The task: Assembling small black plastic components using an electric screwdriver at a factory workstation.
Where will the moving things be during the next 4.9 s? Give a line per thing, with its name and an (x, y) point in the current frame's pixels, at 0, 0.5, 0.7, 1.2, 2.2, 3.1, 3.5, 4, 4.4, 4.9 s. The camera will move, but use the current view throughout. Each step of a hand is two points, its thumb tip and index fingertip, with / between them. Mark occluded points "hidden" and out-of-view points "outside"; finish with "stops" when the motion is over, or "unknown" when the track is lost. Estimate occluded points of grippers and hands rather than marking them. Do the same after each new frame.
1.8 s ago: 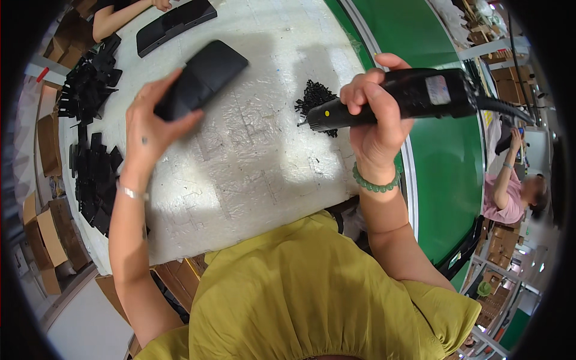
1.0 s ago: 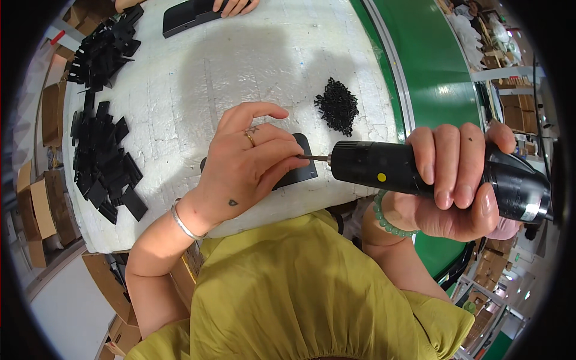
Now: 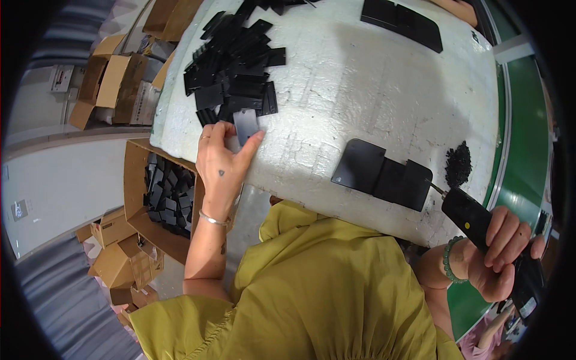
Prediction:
black electric screwdriver: (497, 243) (490, 251) (490, 255) (490, 242) (461, 221) (492, 246) (497, 270) (487, 289) (478, 268) (453, 267)
small black rectangular plate: (247, 127) (372, 166) (387, 167) (322, 70) stops
left hand: (252, 133)/(232, 136) (355, 158)/(364, 146) (377, 160)/(397, 149) (388, 177)/(396, 144) (390, 179)/(389, 164) (383, 180)/(389, 160) (412, 200)/(436, 188) (418, 218)/(423, 212) (405, 181)/(425, 132) (385, 185)/(383, 156)
right hand: (505, 274)/(531, 252) (493, 292)/(528, 263) (493, 293)/(526, 266) (488, 273)/(526, 240) (427, 226)/(469, 207) (495, 240)/(512, 224) (500, 283)/(524, 264) (482, 327)/(507, 317) (467, 287)/(500, 272) (424, 285)/(459, 269)

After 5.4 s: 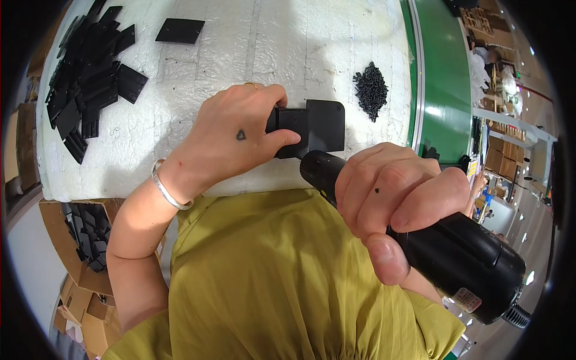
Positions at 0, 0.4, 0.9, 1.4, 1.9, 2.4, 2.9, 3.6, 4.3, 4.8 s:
black electric screwdriver: (414, 225) (466, 164) (437, 128) (448, 126) (413, 113) (427, 121) (458, 176) (452, 120) (481, 161) (498, 184)
black plastic base assembly: (286, 130) (318, 68) (376, 91) (389, 88) (34, 166) (48, 167) stops
black plastic base assembly: outside outside outside outside outside outside outside (321, 139) (308, 147) (308, 147)
left hand: (287, 136)/(277, 106) (308, 83)/(289, 35) outside/(319, 54) (235, 18)/(264, 12) (45, 177)/(42, 163) (167, 3)/outside outside (292, 164)/(320, 98) (364, 106)/(369, 91) (382, 116)/(383, 99)
right hand: (361, 256)/(413, 224) (465, 181)/(474, 112) (384, 139)/(396, 92) (410, 130)/(418, 85) (415, 99)/(409, 69) (420, 116)/(422, 82) (453, 170)/(460, 140) (445, 103)/(455, 87) (482, 154)/(490, 137) (505, 195)/(521, 168)

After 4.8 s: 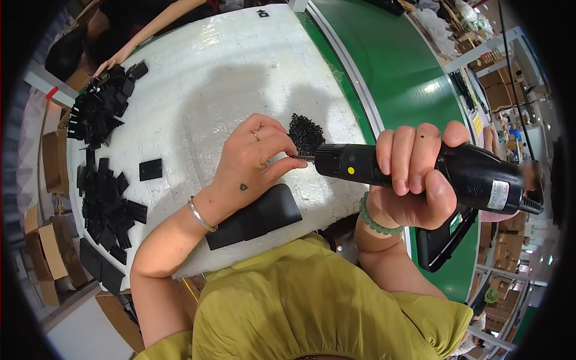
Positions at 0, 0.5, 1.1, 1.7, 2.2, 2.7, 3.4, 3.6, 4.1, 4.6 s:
black electric screwdriver: (421, 169) (353, 209) (262, 243) (237, 247) (311, 140) (332, 183) (323, 244) (305, 242) (284, 267) (271, 284)
left hand: (301, 165)/(289, 154) (248, 214)/(233, 146) (252, 218)/(244, 202) (254, 217)/(247, 200) (251, 223)/(246, 203) (269, 194)/(262, 175) (267, 217)/(259, 211) (248, 207)/(246, 172) (256, 226)/(243, 200) (256, 225)/(242, 203)
right hand: (437, 177)/(454, 121) (366, 240)/(398, 184) (255, 264)/(254, 219) (223, 263)/(234, 227) (289, 141)/(289, 105) (344, 186)/(347, 125) (327, 295)/(358, 265) (309, 275)/(331, 244) (282, 296)/(293, 265) (260, 309)/(268, 288)

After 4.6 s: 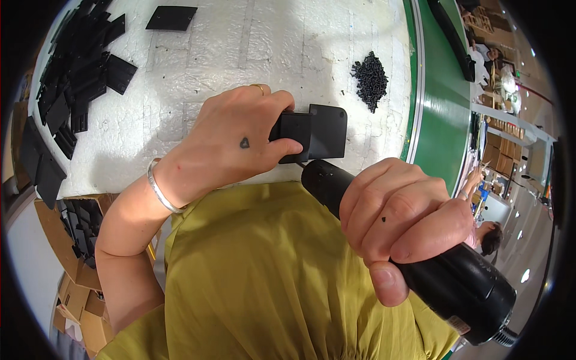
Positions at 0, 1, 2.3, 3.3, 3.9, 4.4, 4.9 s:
black electric screwdriver: (409, 243) (381, 117) (378, 101) (288, 61) (273, 46) (280, 32) hidden
black plastic base assembly: (41, 165) (41, 165) (40, 216) hidden hidden hidden hidden
black plastic base assembly: (290, 135) (304, 79) (38, 215) hidden hidden hidden hidden
left hand: (292, 145)/(284, 110) (231, 56)/(269, 44) (54, 224)/(56, 220) (262, 8)/(282, 17) (246, 21)/(272, 34) (233, 38)/(242, 31) (240, 42)/(241, 30)
right hand: (359, 279)/(408, 250) (336, 142)/(352, 120) (374, 88)/(361, 45) (282, 52)/(271, 39) (256, 54)/(248, 52) (253, 41)/(247, 36) (242, 31)/(232, 36)

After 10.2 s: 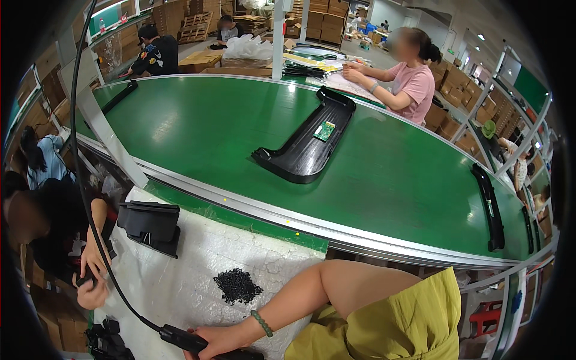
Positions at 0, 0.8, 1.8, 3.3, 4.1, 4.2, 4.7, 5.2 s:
left hand: (203, 353)/(194, 337) (202, 352)/(194, 336) (202, 353)/(195, 334) (203, 353)/(194, 333) (192, 349)/(192, 333) (196, 349)/(192, 334) (204, 347)/(192, 332) (188, 345)/(194, 332)

